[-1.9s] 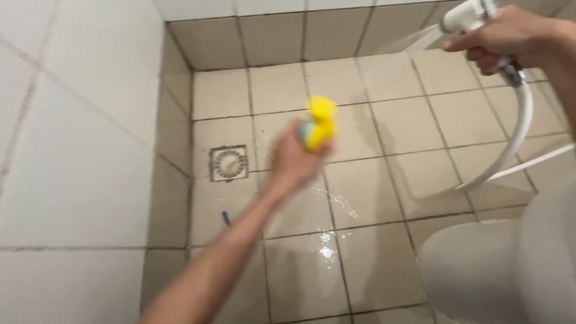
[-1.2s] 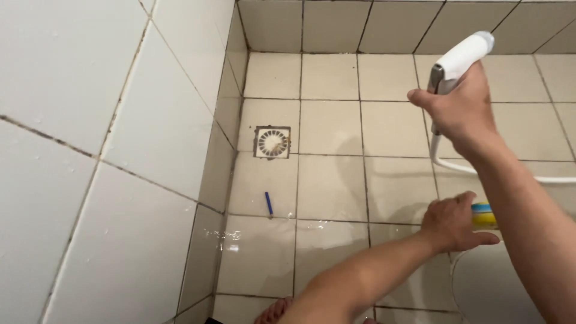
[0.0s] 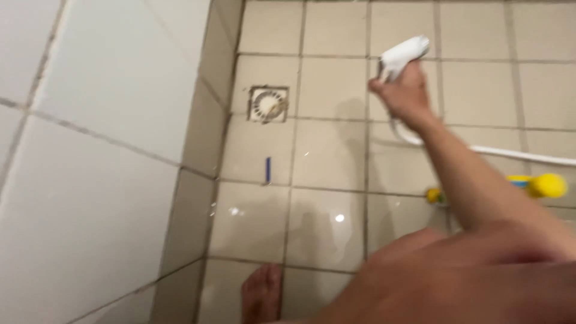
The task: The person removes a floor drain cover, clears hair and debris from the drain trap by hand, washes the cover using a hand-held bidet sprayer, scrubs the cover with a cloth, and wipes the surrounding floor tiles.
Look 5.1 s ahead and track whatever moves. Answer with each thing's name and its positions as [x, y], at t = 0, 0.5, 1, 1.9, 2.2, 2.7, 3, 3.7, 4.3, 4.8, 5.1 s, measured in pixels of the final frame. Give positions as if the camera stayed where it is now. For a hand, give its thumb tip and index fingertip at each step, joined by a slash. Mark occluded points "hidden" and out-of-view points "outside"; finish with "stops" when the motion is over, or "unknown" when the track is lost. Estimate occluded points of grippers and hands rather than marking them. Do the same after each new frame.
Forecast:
white bidet sprayer: [401, 58] [397, 52] [548, 5] [462, 123] [459, 111] [461, 90] [464, 108] [380, 219] [363, 236] stops
yellowish stringy scrap: [275, 108] [275, 108] [275, 108] hidden hidden hidden hidden [280, 91] stops
left hand: [286, 271]/[279, 261] [426, 103]/[421, 93] [358, 74]/[354, 54] [310, 35]/[304, 18] [289, 31]/[288, 12] [282, 95]/[286, 100] [273, 83]/[268, 69] [295, 122]/[294, 126] [295, 128]/[290, 112] [292, 113]/[292, 109] [294, 121]/[288, 104]
right hand: [378, 80]/[396, 62] [385, 58]/[412, 45] [477, 26]/outside [413, 125]/[440, 107] [410, 114]/[437, 95] [411, 100]/[444, 75] [412, 118]/[444, 90] [343, 238]/[346, 236] [339, 191]/[335, 183] [335, 164]/[330, 160] [334, 166]/[330, 162]

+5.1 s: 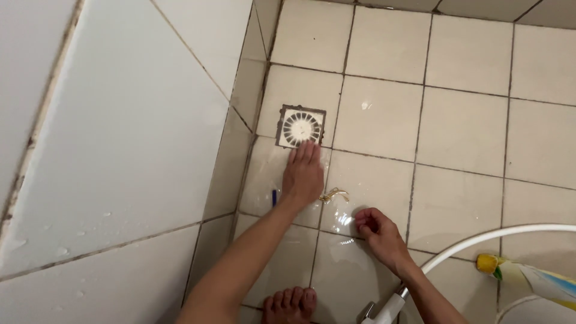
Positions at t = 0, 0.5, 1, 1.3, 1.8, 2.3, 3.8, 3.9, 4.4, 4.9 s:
square white drain cover: [301, 129] [301, 129] [301, 129] [301, 129] [301, 129] [301, 129] [305, 136] [304, 136] [294, 133] [288, 130]
left hand: [320, 166]/[314, 145] [324, 195]/[317, 201] [315, 163]/[313, 146] [324, 198]/[316, 184] [322, 154]/[301, 138] [302, 141]/[305, 136] [306, 163]/[305, 166] [308, 162]/[306, 165] [309, 180]/[309, 178] [307, 182]/[307, 181]
right hand: [363, 227]/[358, 220] [363, 227]/[356, 219] [365, 227]/[359, 221] [362, 226]/[357, 221] [366, 229]/[359, 221] [366, 229]/[359, 223] [369, 236]/[363, 230] [368, 234]/[363, 228] [299, 143]/[307, 113] [289, 155]/[290, 117]

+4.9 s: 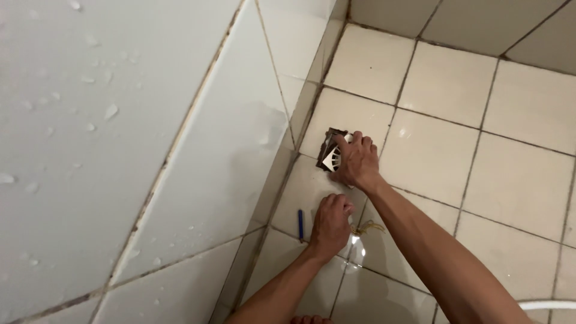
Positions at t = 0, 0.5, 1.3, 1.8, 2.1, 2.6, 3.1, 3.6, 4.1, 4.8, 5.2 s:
square white drain cover: [339, 156] [421, 195] [484, 225] [533, 241] [519, 239] [510, 240] [509, 240] outside outside outside [566, 253]
dark clump of hair: hidden [380, 181] [420, 221] [446, 242] [417, 234] [422, 234] [437, 226] [401, 228] stops
left hand: [347, 210]/[348, 209] [410, 257]/[409, 255] [389, 216]/[390, 194] [462, 221]/[462, 240] [436, 233]/[425, 246] [409, 247]/[401, 222] [449, 243]/[429, 251] [371, 238]/[360, 214] [356, 168]/[362, 156] [363, 169]/[365, 169] [412, 259]/[403, 233]
right hand: [331, 177]/[338, 140] [417, 214]/[432, 162] [482, 254]/[499, 183] [534, 264]/[565, 195] [507, 255]/[554, 201] [499, 256]/[544, 205] [487, 253]/[544, 207] outside [568, 253]/outside [559, 262]/outside [550, 263]/outside

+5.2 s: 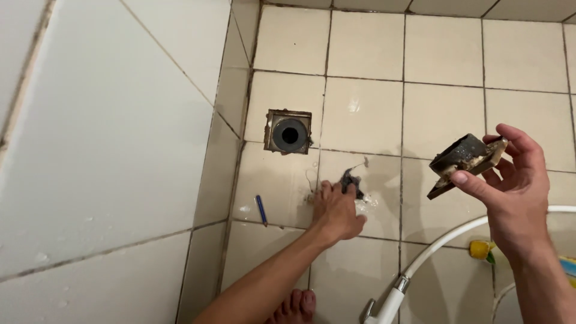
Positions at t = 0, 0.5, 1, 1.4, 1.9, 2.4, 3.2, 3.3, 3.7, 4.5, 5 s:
square white drain cover: [466, 165] [465, 174] [458, 178] [448, 178] [452, 181] [455, 182] [435, 188] [433, 189] [439, 191] [364, 181] [337, 179]
small blue stick: [261, 210] [261, 210] [261, 210] [261, 210] [261, 210] [261, 210] [261, 210] [269, 202] [300, 216] [369, 246] [369, 246]
dark clump of hair: [350, 184] [350, 184] [350, 184] [350, 184] [369, 205] [385, 249] stops
left hand: [362, 214]/[351, 193] [319, 144]/[302, 137] [309, 146]/[310, 151] [332, 186]/[321, 167] [365, 209]/[360, 208] [349, 202]/[339, 193] [275, 212]/[258, 201] [274, 206]/[270, 197] [341, 217]/[346, 208] [352, 235]/[338, 210] [346, 191]/[311, 156]
right hand: [458, 178]/[498, 130] [456, 187]/[496, 139] [450, 191]/[487, 145] [439, 192]/[477, 144] [446, 194]/[482, 149] [449, 194]/[483, 150] [428, 198]/[459, 153] [427, 200]/[457, 156] [432, 203]/[463, 158] [348, 203]/[381, 146] [397, 280]/[379, 265]

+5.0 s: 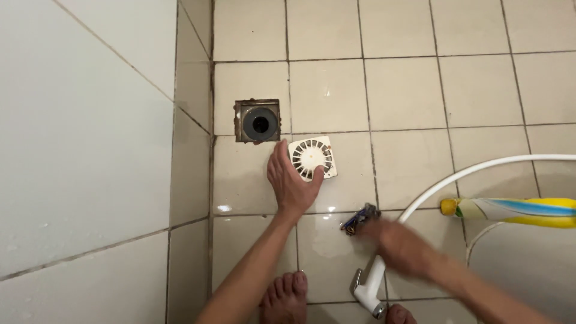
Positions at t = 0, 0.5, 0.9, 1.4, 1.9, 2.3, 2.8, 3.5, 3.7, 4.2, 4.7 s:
white bidet sprayer: [371, 288] [368, 278] [403, 311] [495, 297] stops
square white drain cover: [311, 158] [315, 160] [317, 170] [312, 182] [312, 182] [346, 169] [399, 156] [398, 174] stops
left hand: [321, 169]/[283, 139] [327, 188]/[294, 140] [329, 171]/[335, 152] [313, 161]/[302, 161] [300, 150]/[294, 154] [292, 168]/[289, 167] [366, 234]/[359, 200] [382, 261]/[362, 188] [371, 248]/[352, 177] [364, 250]/[345, 181] [356, 255]/[341, 185]
right hand: [380, 246]/[362, 235] [380, 280]/[360, 264] [405, 295]/[392, 294] [404, 270]/[407, 267] [307, 214]/[334, 160] [341, 195]/[369, 153] [386, 177]/[429, 150] [387, 196]/[424, 167] [388, 197]/[420, 165] [379, 246]/[362, 239] [385, 253]/[364, 239]

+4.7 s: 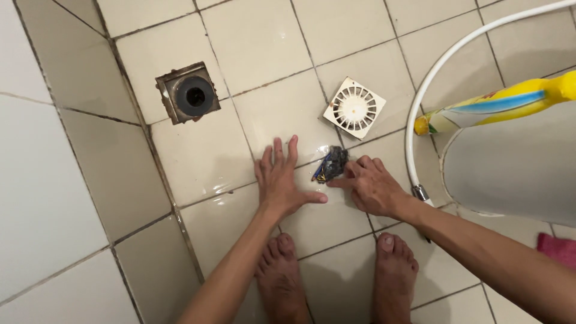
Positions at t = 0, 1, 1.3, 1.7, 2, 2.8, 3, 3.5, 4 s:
white bidet sprayer: [428, 209] [428, 209] [428, 209] [428, 209] [428, 209] [428, 209] [437, 218] [451, 231] [506, 68]
square white drain cover: [355, 108] [355, 108] [355, 108] [355, 108] [355, 108] [355, 108] [355, 108] [355, 108] [326, 95]
left hand: [325, 203]/[291, 137] [304, 149]/[308, 135] [296, 147]/[300, 133] [273, 143]/[276, 137] [284, 148]/[281, 140] [297, 160]/[285, 148] [297, 156]/[285, 141] [373, 140]/[356, 82] [340, 118]/[312, 74]
right hand: [355, 191]/[331, 185] [323, 172]/[323, 166] [332, 168]/[335, 167] [358, 194]/[345, 181] [367, 186]/[354, 170] [365, 212]/[352, 203] [401, 202]/[386, 195] [442, 223]/[411, 216] [430, 85]/[472, 59]

